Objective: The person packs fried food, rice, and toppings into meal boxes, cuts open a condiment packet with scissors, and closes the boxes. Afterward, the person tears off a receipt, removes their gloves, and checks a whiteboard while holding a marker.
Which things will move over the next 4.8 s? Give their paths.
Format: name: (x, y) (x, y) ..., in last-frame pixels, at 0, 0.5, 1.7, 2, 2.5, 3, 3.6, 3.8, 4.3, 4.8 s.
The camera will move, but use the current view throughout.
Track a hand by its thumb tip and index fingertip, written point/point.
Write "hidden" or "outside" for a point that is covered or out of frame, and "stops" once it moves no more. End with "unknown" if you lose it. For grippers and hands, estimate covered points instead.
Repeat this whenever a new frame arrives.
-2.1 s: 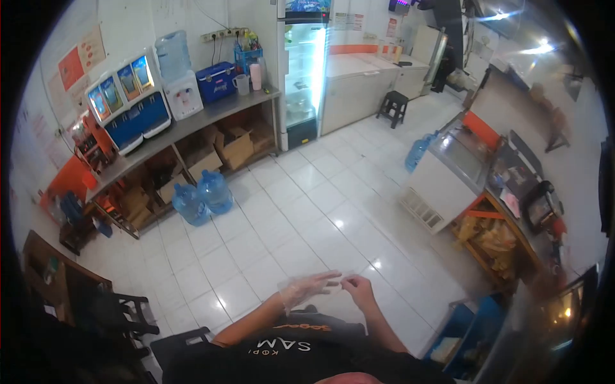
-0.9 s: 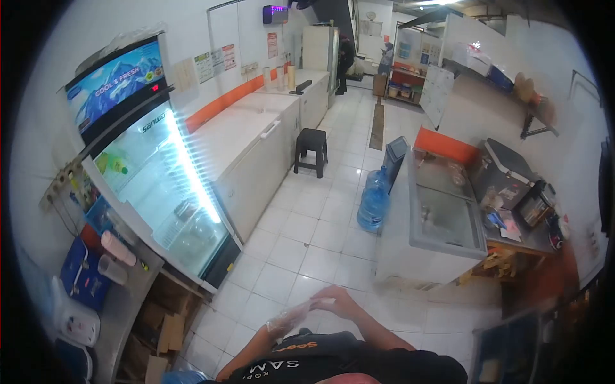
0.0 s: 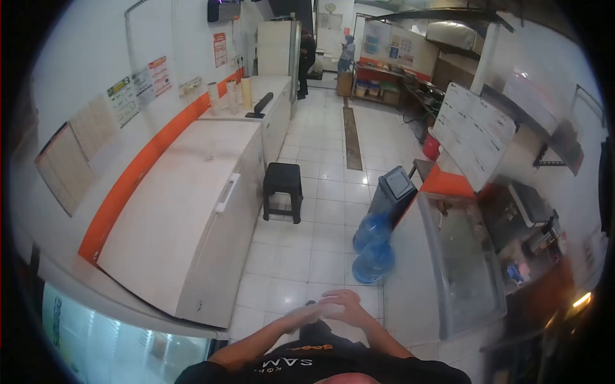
clear plastic glove: (312, 312) (319, 218) (341, 143) (349, 134) (361, 135) (341, 144) (353, 147) (342, 140) (346, 154) hidden
left hand: (320, 308)/(324, 307) (321, 206)/(328, 217) (337, 147)/(334, 149) (347, 131)/(348, 131) (359, 133)/(363, 133) (336, 150)/(338, 154) (335, 152)/(337, 152) (338, 153)/(339, 153) (348, 148)/(349, 148) (354, 154)/(355, 155)
right hand: (327, 312)/(325, 298) (330, 211)/(328, 209) (346, 140)/(347, 136) (353, 133)/(351, 134) (366, 137)/(363, 138) (346, 136)/(344, 137) (357, 147)/(357, 149) (348, 141)/(346, 141) (348, 153)/(350, 160) (344, 168)/(344, 174)

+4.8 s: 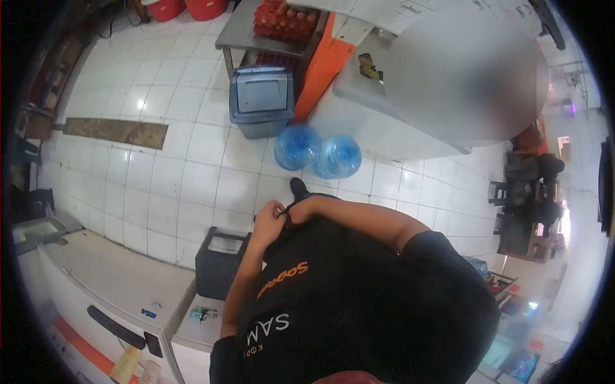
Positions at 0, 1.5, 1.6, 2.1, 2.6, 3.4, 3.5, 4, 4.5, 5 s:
white marker with red cap: hidden (415, 113) (407, 127) (414, 145) (458, 129) (466, 120) (464, 118) (472, 129) (478, 128) (472, 136)
left hand: (283, 215)/(281, 211) (370, 151)/(369, 139) (378, 147)/(376, 137) (390, 144)/(389, 142) (441, 131)/(440, 129) (453, 125)/(451, 124) (451, 125)/(450, 124) (453, 127)/(452, 123) (473, 83)/(473, 61) (476, 78)/(473, 58)
right hand: (292, 227)/(294, 224) (407, 116)/(408, 117) (402, 125)/(403, 126) (411, 144)/(410, 141) (540, 164)/(540, 156) (561, 210)/(561, 213) (563, 206)/(563, 209) (473, 129)/(472, 124) (475, 122)/(470, 119) (470, 131)/(465, 127)

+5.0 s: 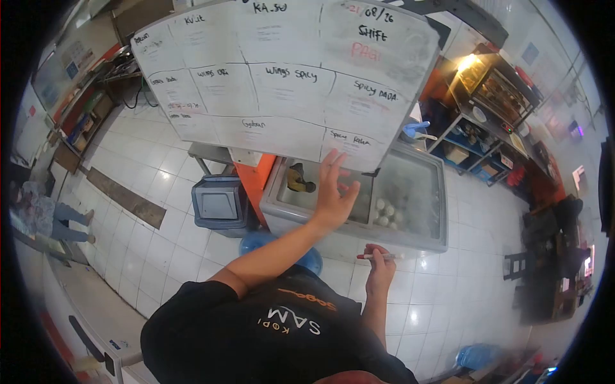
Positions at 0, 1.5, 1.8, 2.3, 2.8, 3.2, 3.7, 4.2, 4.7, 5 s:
white marker with red cap: (381, 256) (355, 258) (360, 262) (356, 262) (363, 268) (363, 268) (361, 265) (363, 265) (365, 266) (367, 271)
left hand: (356, 183)/(345, 155) (336, 172)/(331, 150) (205, 117)/(194, 104) (183, 79)/(168, 58) (210, 74)/(200, 54) (208, 67)/(198, 51) (203, 63)/(196, 50) (206, 73)/(199, 57) (250, 61)/(248, 40) (258, 50)/(253, 25)
right hand: (377, 250)/(372, 246) (354, 251)/(351, 248) (356, 255)/(353, 251) (353, 255)/(350, 252) (360, 262)/(357, 258) (360, 261)/(357, 257) (357, 258)/(354, 255) (358, 259)/(356, 255) (360, 260)/(358, 256) (363, 265)/(361, 261)

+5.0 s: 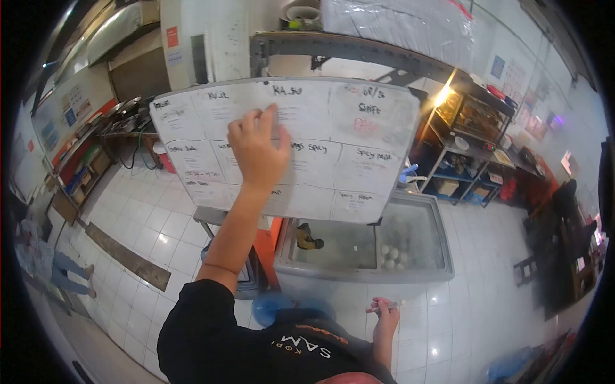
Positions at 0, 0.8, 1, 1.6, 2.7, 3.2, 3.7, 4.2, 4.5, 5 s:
white marker with red cap: (385, 306) (385, 307) (384, 306) (386, 308) (376, 306) (371, 307) (358, 308) (352, 305) (357, 302) (381, 305)
left hand: (280, 129)/(276, 107) (277, 125)/(276, 110) (296, 158)/(285, 139) (316, 176)/(303, 166) (355, 310)/(354, 306) (351, 312)/(348, 308) (338, 310)/(331, 321) (332, 306)/(329, 313) (327, 285)/(325, 280) (301, 249)/(303, 239)
right hand: (381, 302)/(378, 299) (381, 302)/(377, 300) (381, 302)/(377, 299) (383, 304)/(379, 302) (375, 301)/(369, 303) (367, 302)/(362, 304) (351, 307)/(348, 310) (344, 305)/(343, 306) (355, 298)/(352, 301) (376, 302)/(372, 300)

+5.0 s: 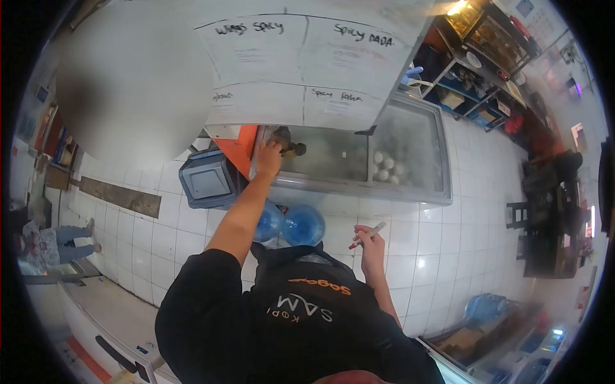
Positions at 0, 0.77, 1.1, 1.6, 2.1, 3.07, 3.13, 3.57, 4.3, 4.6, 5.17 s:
white marker with red cap: (368, 235) (398, 225) (511, 142) hidden hidden hidden hidden hidden hidden hidden hidden
left hand: (279, 157)/(281, 145) (256, 259)/(257, 254) (397, 27)/(416, 1) unknown
right hand: (362, 232)/(357, 228) (395, 218)/(390, 216) (501, 136)/(497, 129) unknown

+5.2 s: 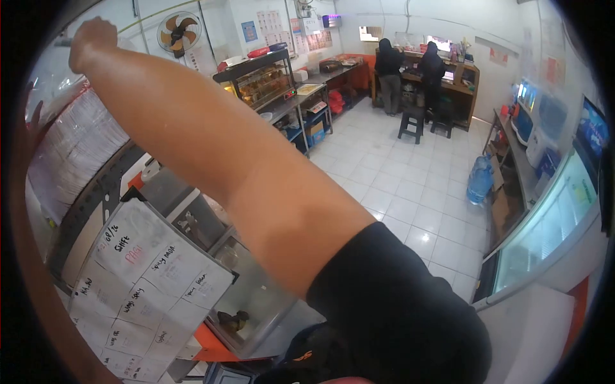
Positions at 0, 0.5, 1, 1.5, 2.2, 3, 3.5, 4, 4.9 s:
white marker with red cap: (65, 42) outside outside (309, 25) (412, 222) (358, 257) (351, 273) stops
clear and red plastic tissue pack: (48, 94) (55, 101) (74, 74) (100, 63) stops
white paper tissue: hidden (106, 55) (167, 38) (252, 61) (383, 230) (333, 263) (333, 283) (331, 286) (333, 290)
right hand: (83, 54)/(88, 48) (123, 11)/(135, 2) outside (279, 40)/(269, 37) (396, 216)/(391, 212) (350, 272)/(348, 264) (342, 286)/(339, 282) (340, 286)/(338, 281) (338, 286)/(332, 283)

